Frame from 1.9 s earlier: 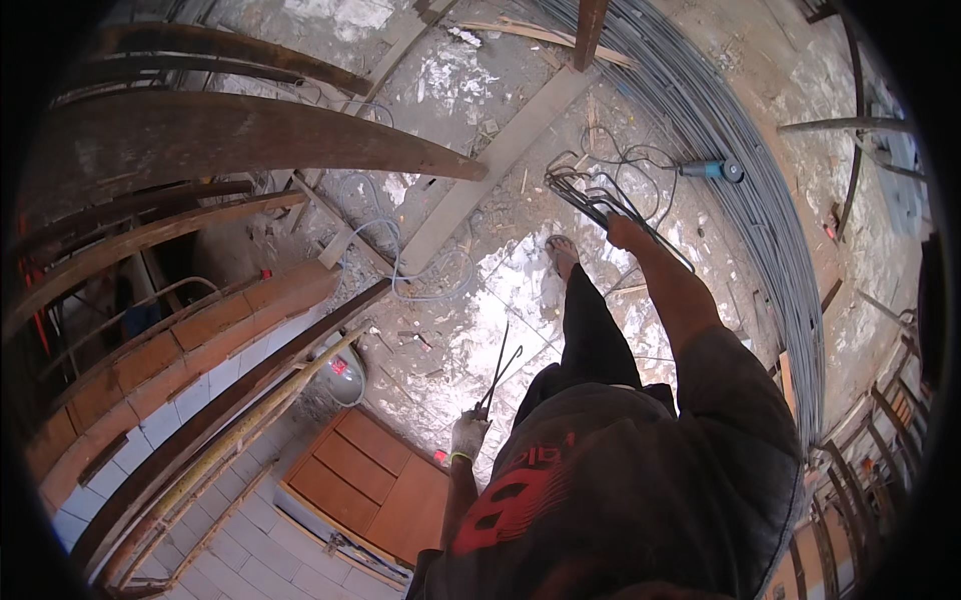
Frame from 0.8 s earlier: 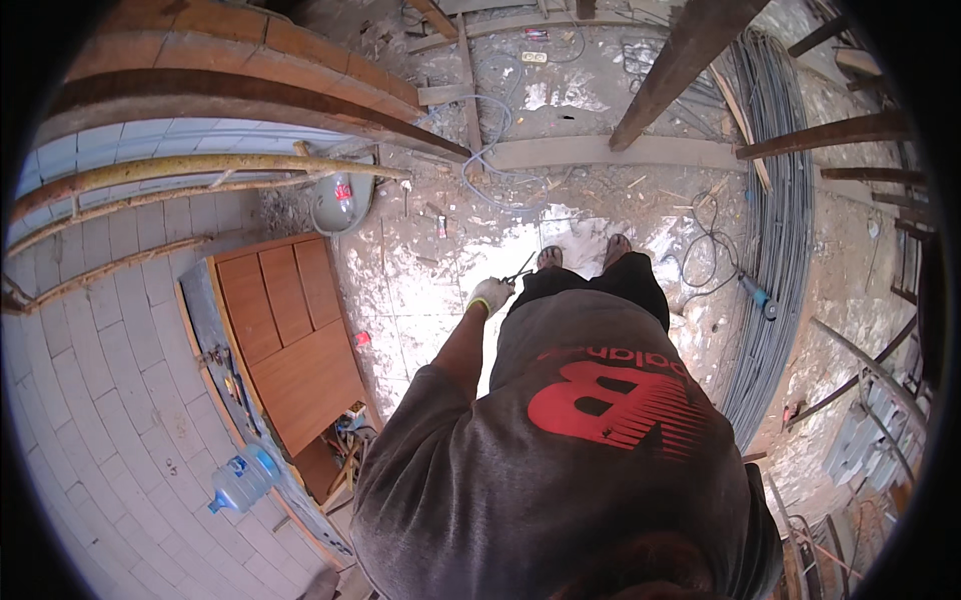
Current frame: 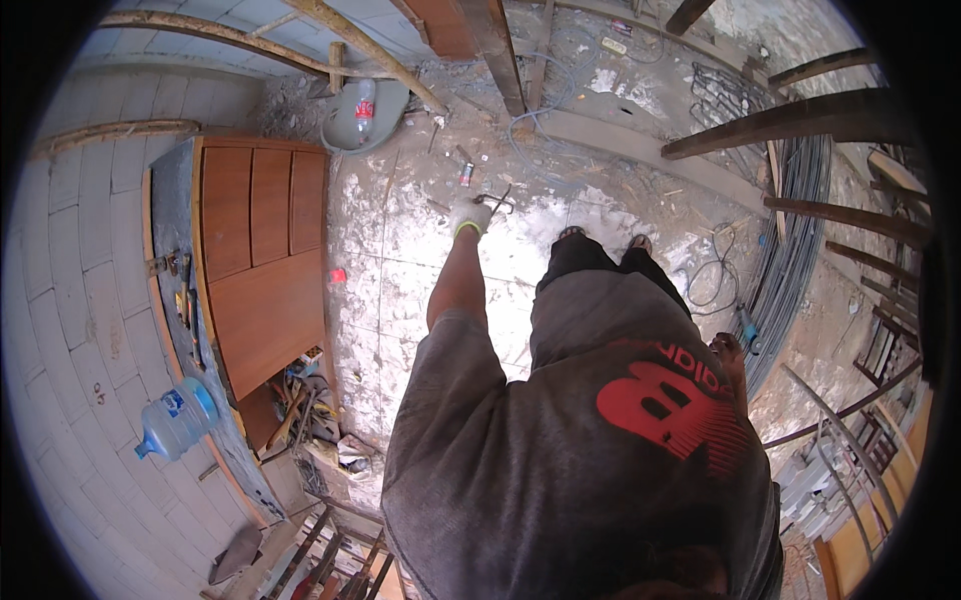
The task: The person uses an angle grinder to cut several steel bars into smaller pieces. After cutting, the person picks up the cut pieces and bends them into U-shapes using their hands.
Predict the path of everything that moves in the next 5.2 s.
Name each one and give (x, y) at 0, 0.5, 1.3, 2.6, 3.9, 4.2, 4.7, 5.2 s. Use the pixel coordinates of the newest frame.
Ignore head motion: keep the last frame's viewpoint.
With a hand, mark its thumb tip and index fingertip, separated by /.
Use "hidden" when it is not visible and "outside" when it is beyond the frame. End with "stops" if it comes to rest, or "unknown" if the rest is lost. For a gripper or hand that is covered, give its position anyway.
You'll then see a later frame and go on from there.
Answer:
teal angle grinder: (748, 328) (748, 328) (748, 328) (744, 341) (765, 238) (771, 240) (766, 237) (758, 239)
pair of short hooked steel bars: (493, 202) (469, 189) stops
U-bent steel bar: hidden hidden hidden (724, 155) (719, 182) stops
left hand: (481, 205)/(473, 203) (513, 251)/(518, 247) (678, 238)/(663, 248) (734, 162)/(729, 156) (740, 261)/(736, 250) (744, 251)/(743, 252) (745, 252)/(744, 252) (733, 258)/(732, 250)
right hand: (715, 336)/(716, 332) (687, 337)/(684, 329) (729, 338)/(722, 349) (737, 333)/(728, 339) (758, 245)/(757, 243) (763, 244)/(760, 237) (768, 253)/(761, 239) (752, 239)/(751, 242)

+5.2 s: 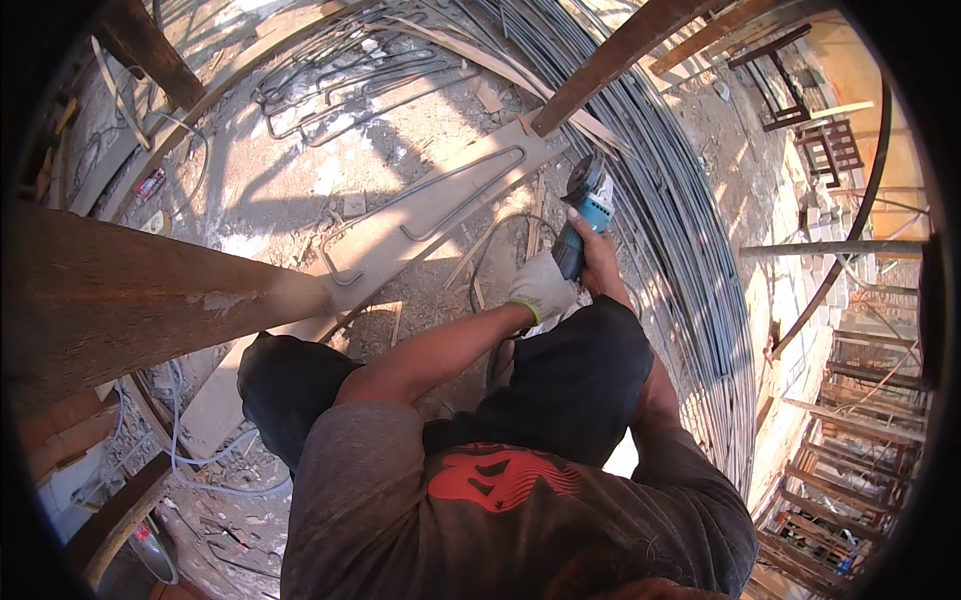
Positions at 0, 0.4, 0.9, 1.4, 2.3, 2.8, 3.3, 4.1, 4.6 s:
teal angle grinder: (586, 213) (579, 193) (570, 183) (571, 182) (574, 187) (573, 187) (620, 270) (631, 286) (618, 275)
U-bent steel bar: (428, 198) (430, 193) (423, 196) (424, 197) (425, 200) (425, 201) (369, 142) (309, 209) (309, 209)
U-bent steel bar: hidden hidden hidden hidden hidden hidden hidden (379, 111) (397, 89)
left hand: (579, 290)/(563, 271) (467, 208)/(446, 171) (464, 209)/(440, 170) (466, 211)/(440, 170) (467, 212)/(440, 172) (466, 212)/(439, 170) (404, 158)/(379, 135) (358, 135)/(349, 131) (368, 124)/(359, 133)
right hand: (574, 216)/(575, 217) (567, 204)/(572, 189) (558, 192)/(564, 180) (559, 191)/(560, 178) (561, 196)/(562, 183) (563, 198)/(564, 186) (612, 284)/(615, 269) (625, 294)/(626, 281) (613, 284)/(614, 270)

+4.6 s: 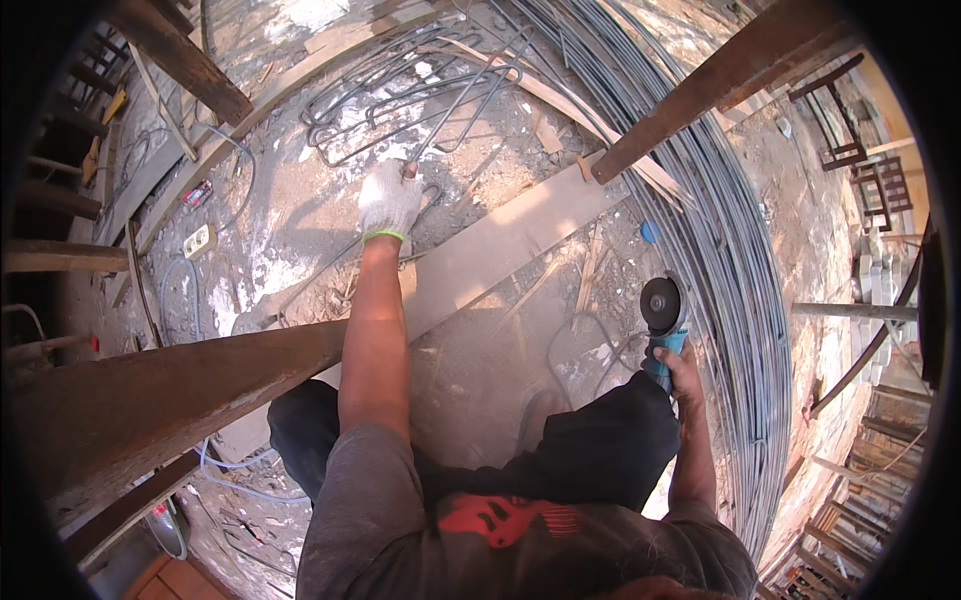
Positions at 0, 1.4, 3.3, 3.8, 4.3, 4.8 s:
teal angle grinder: (664, 333) (645, 317) (620, 217) (624, 216) (619, 211) (623, 226)
U-bent steel bar: (443, 127) (486, 196) (494, 206) stops
left hand: (412, 166)/(404, 174) (431, 224)/(415, 215) (476, 241)/(455, 200) stops
right hand: (657, 348)/(660, 330) (639, 337)/(642, 316) (609, 228)/(616, 212) (613, 226)/(620, 209) (610, 227)/(618, 210) (612, 241)/(623, 223)

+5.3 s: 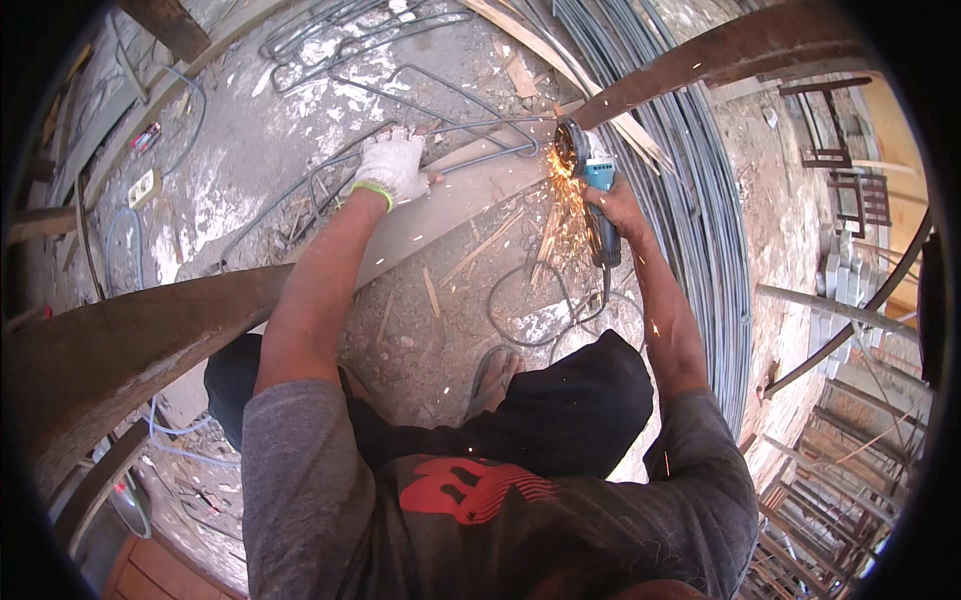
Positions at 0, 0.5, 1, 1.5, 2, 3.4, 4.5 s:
teal angle grinder: (596, 180) (595, 181) (597, 173) (599, 187) (645, 301) (633, 325) (583, 182)
U-bent steel bar: (463, 144) (461, 145) (463, 146) (466, 143) (478, 57) hidden (422, 138)
U-bent steel bar: hidden hidden hidden hidden hidden (403, 104) (440, 189)
left hand: (437, 177)/(420, 129) (436, 177)/(419, 130) (439, 178)/(423, 131) (436, 171)/(415, 134) (468, 38)/(456, 18) (428, 122)/(402, 127) (472, 205)/(455, 204)
right hand: (584, 193)/(594, 178) (582, 193)/(589, 179) (584, 184)/(587, 172) (587, 200)/(597, 183) (635, 317)/(643, 301) (623, 338)/(631, 318) (573, 192)/(576, 186)

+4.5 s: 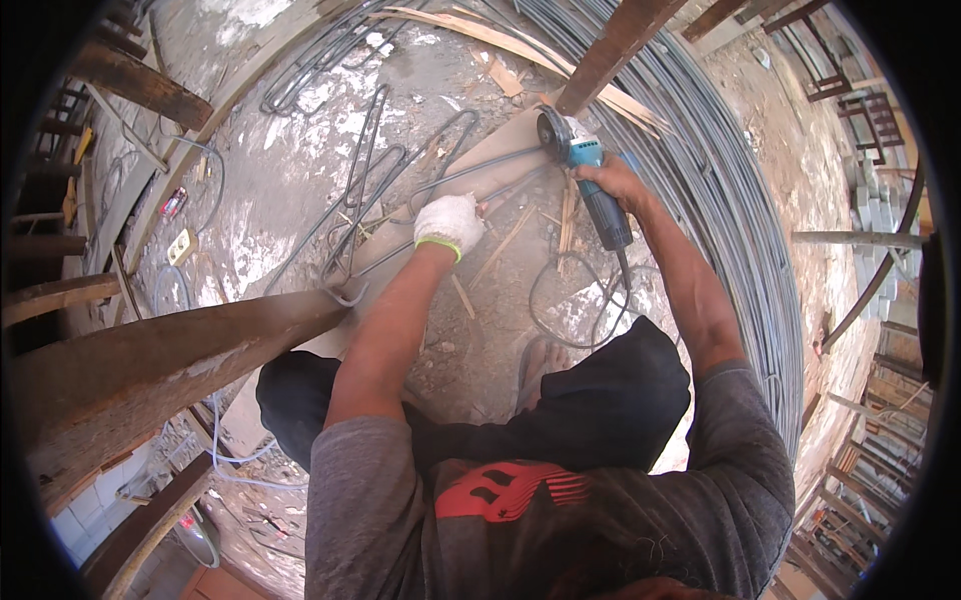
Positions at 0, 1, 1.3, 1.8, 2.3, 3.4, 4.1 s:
teal angle grinder: (584, 162) (583, 158) (583, 157) (585, 159) (588, 160) (669, 272) (665, 275)
U-bent steel bar: (451, 198) (450, 196) (450, 197) (450, 198) (451, 197) (404, 171) (459, 150)
left hand: (483, 207)/(468, 210) (485, 206)/(471, 212) (485, 206)/(471, 213) (487, 207)/(473, 212) (486, 206)/(472, 211) (373, 167)/(355, 168) (478, 161)/(462, 163)
right hand: (576, 173)/(580, 168) (574, 172)/(576, 166) (574, 171)/(577, 165) (576, 172)/(579, 165) (579, 173)/(584, 171) (663, 291)/(666, 279) (660, 287)/(663, 272)

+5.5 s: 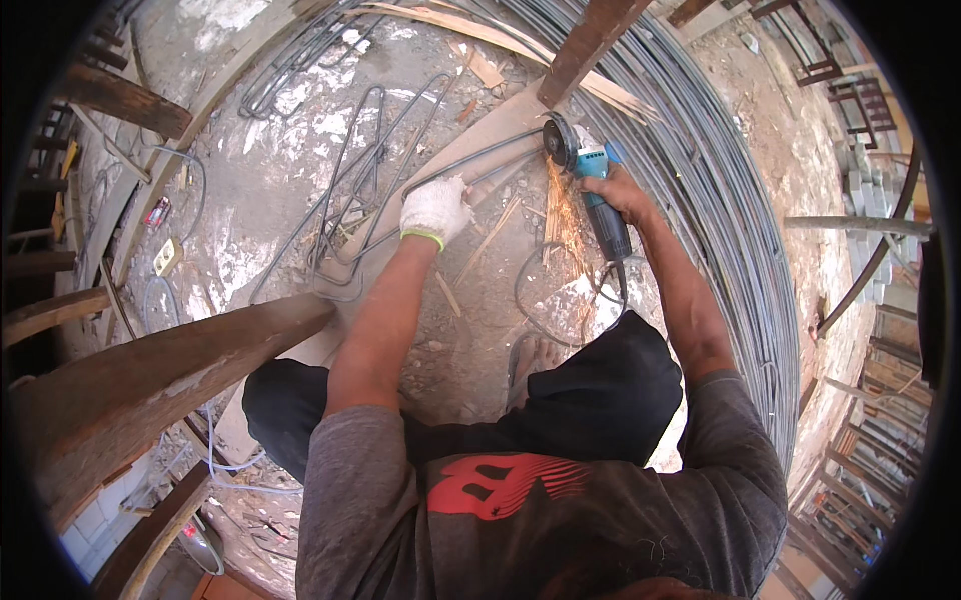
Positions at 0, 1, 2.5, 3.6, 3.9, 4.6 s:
teal angle grinder: (590, 172) (588, 169) (621, 206) (692, 300) (685, 286) (637, 223)
U-bent steel bar: (447, 171) (447, 170) (421, 167) (388, 165) stops
U-bent steel bar: hidden hidden (308, 67) (317, 64) (340, 91) (447, 171)
left hand: (468, 193)/(457, 196) (468, 193)/(456, 196) (432, 172)/(421, 182) (314, 124)/(303, 125) (297, 109)/(307, 128) (327, 215)/(336, 233)
right hand: (580, 182)/(585, 171) (577, 182)/(583, 168) (613, 219)/(619, 201) (688, 306)/(691, 300) (680, 290)/(681, 283) (633, 230)/(635, 212)

